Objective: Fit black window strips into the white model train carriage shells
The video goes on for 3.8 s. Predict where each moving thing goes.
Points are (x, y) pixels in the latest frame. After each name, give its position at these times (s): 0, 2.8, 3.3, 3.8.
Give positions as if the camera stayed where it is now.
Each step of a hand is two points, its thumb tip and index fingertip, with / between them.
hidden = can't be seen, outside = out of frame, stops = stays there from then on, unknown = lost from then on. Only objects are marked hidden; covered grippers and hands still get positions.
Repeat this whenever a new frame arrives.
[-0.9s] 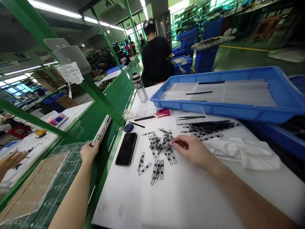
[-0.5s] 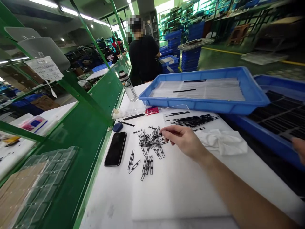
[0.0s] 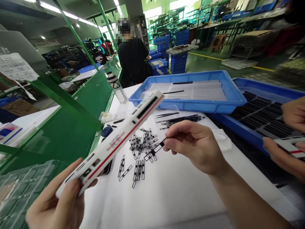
white model train carriage shell: (113, 144) hidden hidden (168, 121)
short black window frame strip: (156, 148) hidden hidden (149, 142)

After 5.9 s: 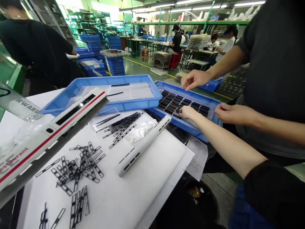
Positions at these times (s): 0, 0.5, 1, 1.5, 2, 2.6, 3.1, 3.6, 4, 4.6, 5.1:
white model train carriage shell: hidden hidden hidden (94, 151) (88, 153) (82, 157) (89, 157) (93, 158) (91, 159) (92, 159) (98, 155)
short dark window strip: hidden hidden (118, 127) (64, 181) (79, 171) (101, 154) (87, 174) (81, 180) (75, 192) (76, 192) (74, 193)
right hand: (176, 115)/(178, 112) (177, 112)/(178, 110) (124, 122)/(119, 125) (74, 176)/(74, 169) (87, 165)/(85, 160) (93, 149)/(102, 134) (84, 188)/(83, 178) (91, 175)/(78, 174) (84, 187)/(83, 181) (86, 185)/(86, 181) (82, 189)/(82, 180)

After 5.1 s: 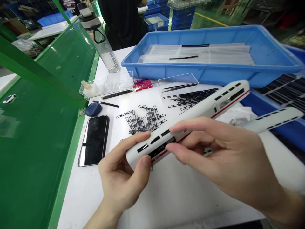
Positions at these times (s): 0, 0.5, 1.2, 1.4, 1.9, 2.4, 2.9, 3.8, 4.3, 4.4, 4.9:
white model train carriage shell: (191, 119) (193, 108) (199, 107) (201, 105) (209, 103) (217, 100) (210, 97) (198, 102) (200, 100) (199, 102) (198, 110)
short dark window strip: (162, 148) (156, 146) (162, 147) (162, 143) (165, 146) (166, 148) (164, 145) (169, 143) (170, 142) (168, 144) (166, 146)
left hand: (147, 150)/(146, 135) (137, 153)/(134, 134) (151, 154)/(145, 133) (152, 148)/(147, 130) (154, 153)/(148, 132) (151, 156)/(147, 135) (161, 148)/(152, 129) (164, 155)/(156, 128) (162, 156)/(154, 127) (161, 156)/(150, 124) (158, 163)/(138, 131)
right hand: (169, 148)/(173, 140) (163, 148)/(171, 132) (169, 135)/(173, 124) (172, 130)/(173, 122) (167, 147)/(178, 125) (175, 140)/(178, 127) (169, 139)/(174, 129) (162, 152)/(172, 124) (162, 149)/(173, 119) (165, 147)/(174, 119) (177, 133)/(180, 121)

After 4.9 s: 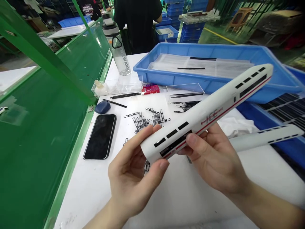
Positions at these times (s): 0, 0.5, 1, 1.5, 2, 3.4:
white model train carriage shell: (207, 114) (198, 117) (198, 114) (199, 112) (203, 109) (218, 105)
short dark window strip: (175, 144) (167, 132) (179, 140) (183, 140) (182, 139) (178, 147)
left hand: (166, 159)/(153, 127) (148, 142)/(155, 131) (178, 173)/(161, 133) (178, 173)/(163, 134) (175, 166)/(164, 132) (161, 160)/(161, 140)
right hand: (186, 134)/(189, 123) (181, 135)/(179, 129) (170, 156)/(175, 129) (172, 155)/(175, 129) (170, 150)/(175, 128) (185, 138)/(186, 128)

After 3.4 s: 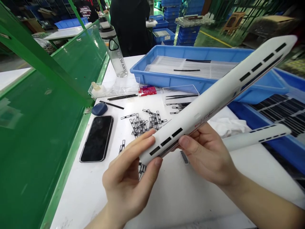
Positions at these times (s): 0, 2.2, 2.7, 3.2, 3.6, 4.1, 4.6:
white model train carriage shell: (243, 139) (235, 168) (199, 181) (211, 185) (204, 188) (202, 185) (189, 187)
long black window frame strip: hidden hidden hidden hidden (183, 110) (203, 88) (246, 170)
right hand: (178, 139)/(178, 129) outside/(301, 201) (234, 190)/(221, 187) outside (190, 111)/(185, 110) (197, 79)/(195, 79) (267, 152)/(276, 133)

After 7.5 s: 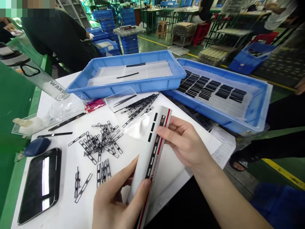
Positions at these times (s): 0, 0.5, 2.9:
white model train carriage shell: (147, 172) (147, 169) (135, 159)
long black window frame strip: (155, 148) (153, 147) (140, 146)
long dark window strip: (128, 75) (128, 75) (138, 80)
left hand: (147, 177)/(140, 159) (147, 176)/(140, 157) (132, 164)/(138, 148)
right hand: (154, 130)/(152, 126) (156, 117)/(155, 118) (133, 97)/(138, 97)

